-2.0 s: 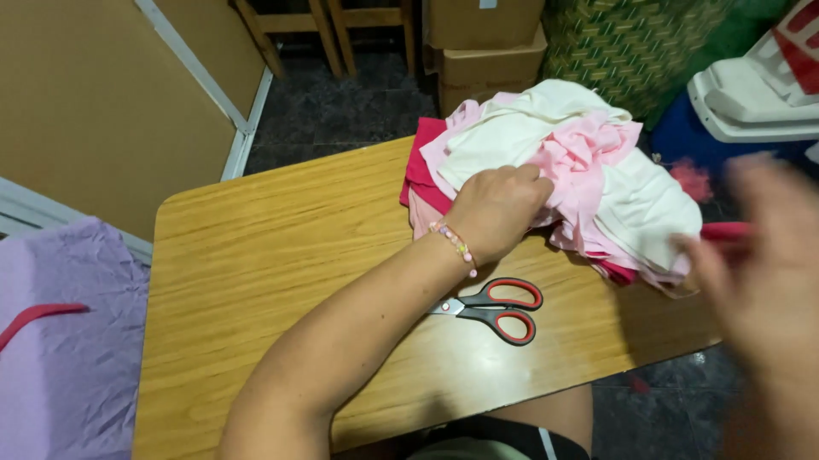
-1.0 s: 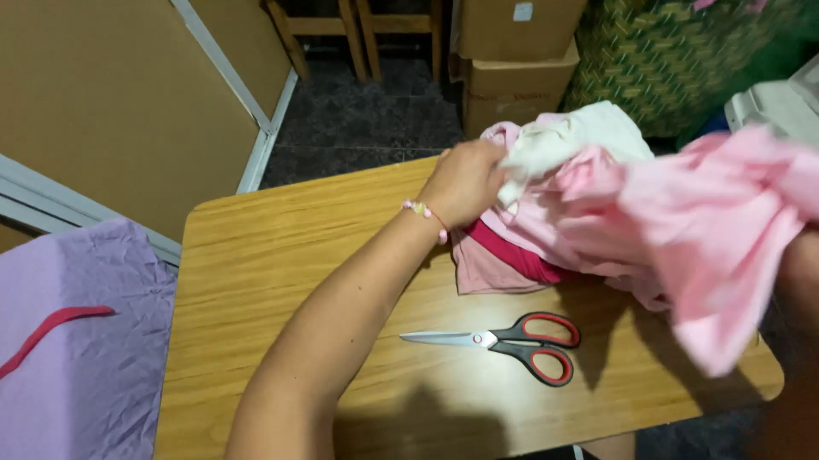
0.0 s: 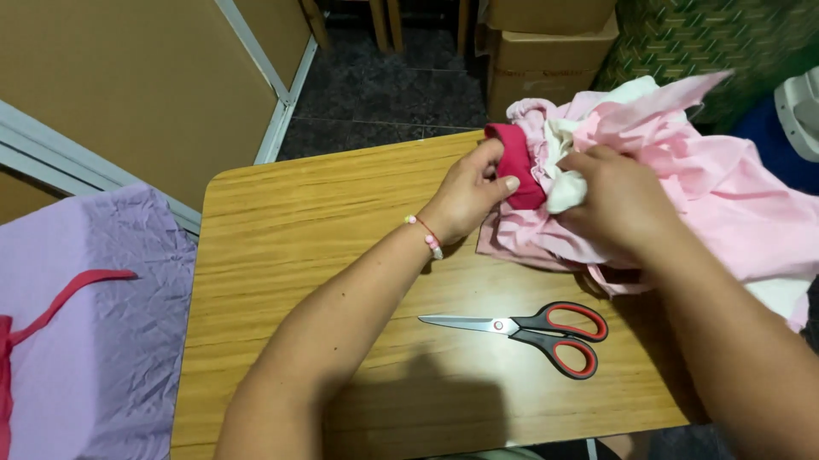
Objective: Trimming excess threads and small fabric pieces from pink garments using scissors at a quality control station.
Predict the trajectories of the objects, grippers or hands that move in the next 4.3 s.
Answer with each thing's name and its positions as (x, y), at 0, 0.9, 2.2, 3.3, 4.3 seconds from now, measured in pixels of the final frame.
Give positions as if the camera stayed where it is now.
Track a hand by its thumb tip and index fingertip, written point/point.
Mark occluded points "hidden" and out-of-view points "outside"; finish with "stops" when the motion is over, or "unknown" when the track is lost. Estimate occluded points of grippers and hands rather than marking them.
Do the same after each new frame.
dusty pink camisole: (502, 250) (354, 245) (275, 355) (405, 227) (330, 251)
magenta top: (514, 166) (453, 197) (375, 215) (468, 160) (626, 172)
bright pink garment: (719, 198) hidden (588, 232) stops
pale pink garment with ties: (540, 236) (725, 212) (493, 413) stops
white garment: (563, 166) hidden (482, 339) stops
left hand: (516, 182)/(518, 168) (281, 107)/(289, 98) (277, 185)/(279, 184) (341, 226)/(351, 195) (190, 272)/(195, 268)
right hand: (566, 214)/(567, 177) (799, 159)/(787, 138) (402, 268)/(381, 206) (451, 121)/(437, 96) (538, 233)/(567, 194)

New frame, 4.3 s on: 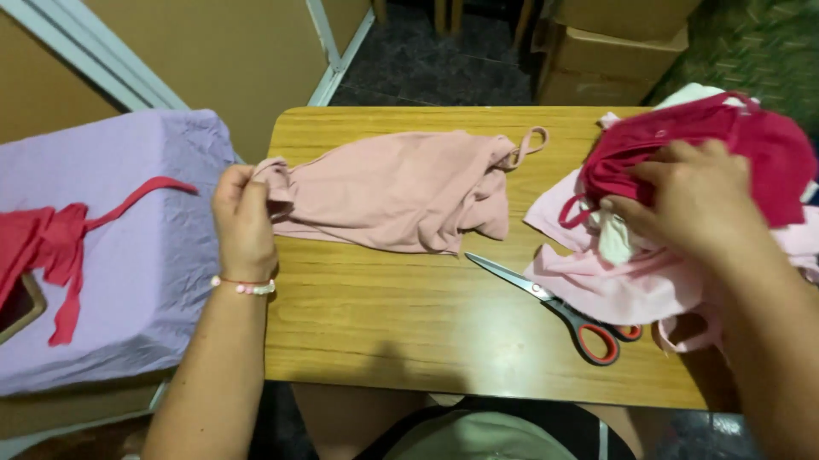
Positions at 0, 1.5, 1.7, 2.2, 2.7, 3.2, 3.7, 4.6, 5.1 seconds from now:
red and black scissors: (566, 307) (716, 180) (803, 270) (713, 267) (631, 264) (556, 262) (544, 233) (568, 222) (566, 223)
dusty pink camisole: (390, 192) (414, 204) (414, 204) (414, 204) (411, 222) (435, 191) (446, 186) stops
magenta top: (704, 153) (666, 142) (730, 144) (671, 174) (614, 166) stops
pale pink garment with ties: (621, 281) (621, 281) (778, 241) (726, 300) (582, 287) stops
left hand: (265, 183)/(271, 179) (638, 265)/(643, 161) (651, 233)/(680, 159) (694, 310)/(709, 234) (424, 351)/(418, 298) (410, 280)/(418, 280) (403, 224)/(406, 213) (435, 250)/(444, 236) (459, 246)/(448, 229)
right hand: (601, 201)/(635, 170) (809, 85)/(793, 78) outside (668, 158)/(678, 139) (648, 189)/(631, 176) (464, 284)/(426, 268) (477, 222)/(481, 235) (509, 192)/(502, 201) (507, 188)/(499, 197)

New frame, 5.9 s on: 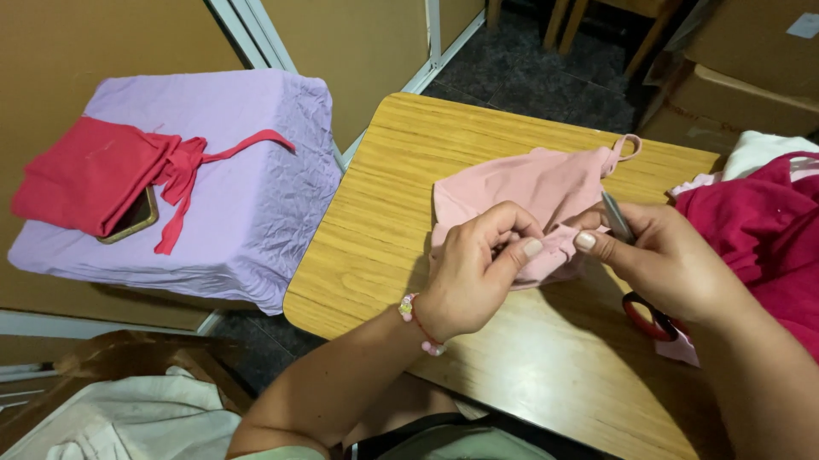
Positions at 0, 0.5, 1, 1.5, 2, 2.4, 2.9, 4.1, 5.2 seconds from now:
red and black scissors: (639, 281) (634, 283) (620, 266) (636, 287) (642, 285) (636, 287) (632, 274) (670, 257) (630, 223)
dusty pink camisole: (531, 198) (533, 198) (532, 199) (527, 208) (528, 209) (530, 208) (534, 215) (533, 225) (518, 231)
left hand: (534, 242)/(539, 241) (527, 236)/(538, 242) (542, 265)/(534, 253) (510, 269)/(520, 265) (499, 261)/(515, 265) (502, 263)/(514, 267) (528, 295)/(521, 278) (492, 321)/(493, 282) (472, 230)/(465, 236)
right hand: (575, 241)/(562, 243) (567, 246)/(558, 256) (560, 271)/(556, 266) (576, 255)/(570, 268) (587, 249)/(570, 258) (580, 253)/(565, 272) (589, 304)/(602, 319) (566, 290)/(588, 303) (648, 227)/(643, 210)

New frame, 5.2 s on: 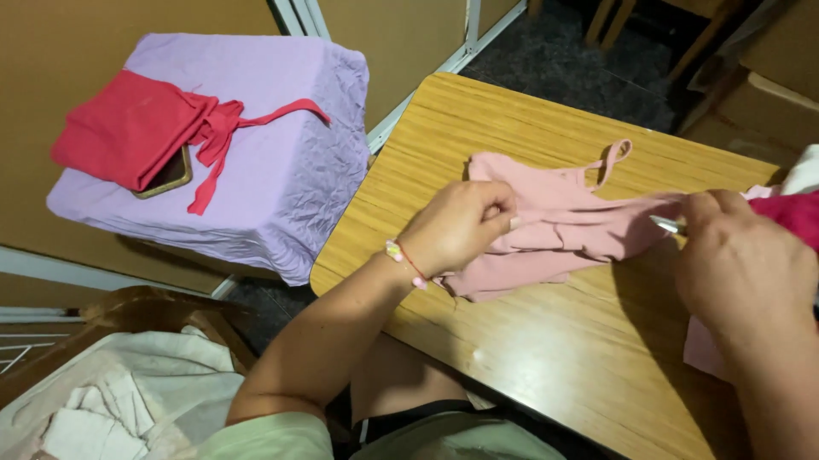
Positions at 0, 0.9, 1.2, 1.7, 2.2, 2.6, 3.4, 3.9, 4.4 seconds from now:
red and black scissors: (676, 230) (657, 230) (625, 294) (633, 294) (640, 295) (697, 284) (676, 270) (728, 265) (717, 268)
dusty pink camisole: (553, 227) (560, 243) (574, 238) (573, 240) (581, 246) (580, 279) (574, 285) (555, 264) (553, 265)
left hand: (512, 220)/(505, 226) (509, 235)/(511, 230) (526, 267)/(550, 241) (493, 279)/(582, 226) (540, 266)/(550, 262) (537, 265)/(542, 258) (552, 286)/(566, 285) (509, 297)/(512, 307) (505, 297)/(499, 316)
right hand: (696, 236)/(690, 218) (659, 233)/(661, 169) (573, 280)/(564, 260) (585, 276)/(559, 252) (576, 292)/(579, 277) (634, 268)/(639, 269) (625, 267)/(609, 250) (604, 303)/(596, 288) (604, 297)/(596, 291)

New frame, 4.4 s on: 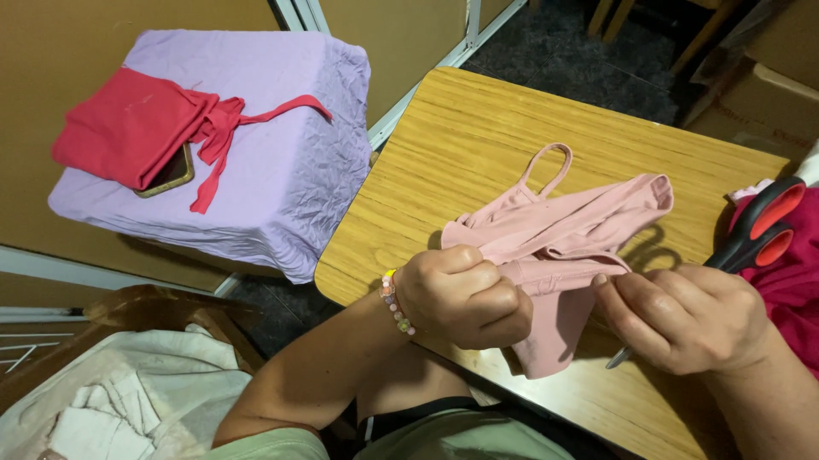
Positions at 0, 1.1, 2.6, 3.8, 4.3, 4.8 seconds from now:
red and black scissors: (724, 259) (662, 273) (656, 285) (671, 285) (634, 293) (728, 188)
dusty pink camisole: (558, 258) (559, 264) (567, 268) (567, 272) (564, 268) (586, 250)
left hand: (510, 290)/(504, 310) (532, 286)/(535, 279) (561, 309)/(558, 308) (549, 294)/(546, 295) (546, 285)/(554, 288) (610, 190)/(613, 194)
right hand: (610, 290)/(602, 284) (654, 283)/(610, 259) (583, 311)/(569, 296) (599, 291)/(607, 272) (568, 316)/(567, 271) (693, 183)/(695, 174)

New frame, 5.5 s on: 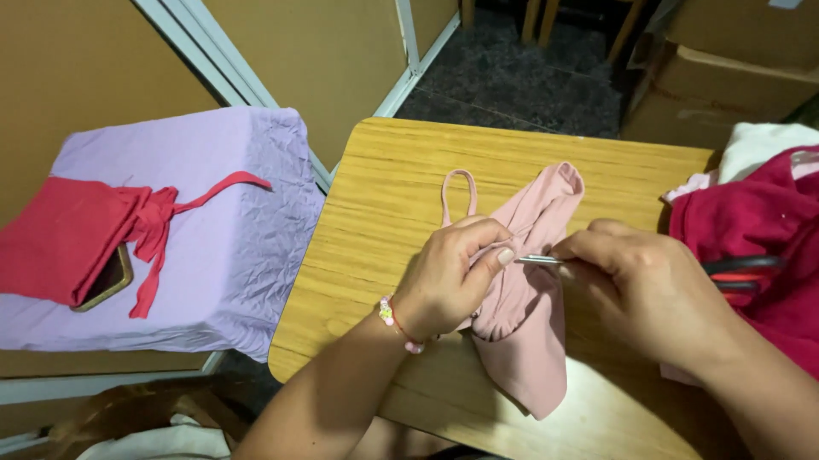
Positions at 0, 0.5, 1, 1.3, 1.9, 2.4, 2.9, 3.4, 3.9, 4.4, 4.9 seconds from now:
red and black scissors: (665, 271) (675, 264) (668, 268) (665, 268) (665, 271) (641, 270) (634, 263) (700, 250) (676, 274) (669, 279) (668, 278)
left hand: (508, 249)/(512, 255) (502, 249)/(506, 255) (505, 262)/(512, 266) (502, 264)/(515, 267) (506, 263)/(514, 273) (507, 264)/(524, 269) (519, 268)/(528, 269) (515, 263)/(521, 262) (509, 256)/(513, 254) (508, 259)/(517, 262) (509, 261)/(516, 262)
right hand: (568, 277)/(555, 263) (552, 270)/(550, 243) (544, 275)/(548, 262) (545, 278)/(547, 265) (547, 281)/(554, 272) (534, 288)/(537, 257) (567, 269)/(543, 263) (602, 238)/(603, 163) (572, 272)/(540, 220) (554, 275)/(560, 268) (554, 277)/(560, 268)

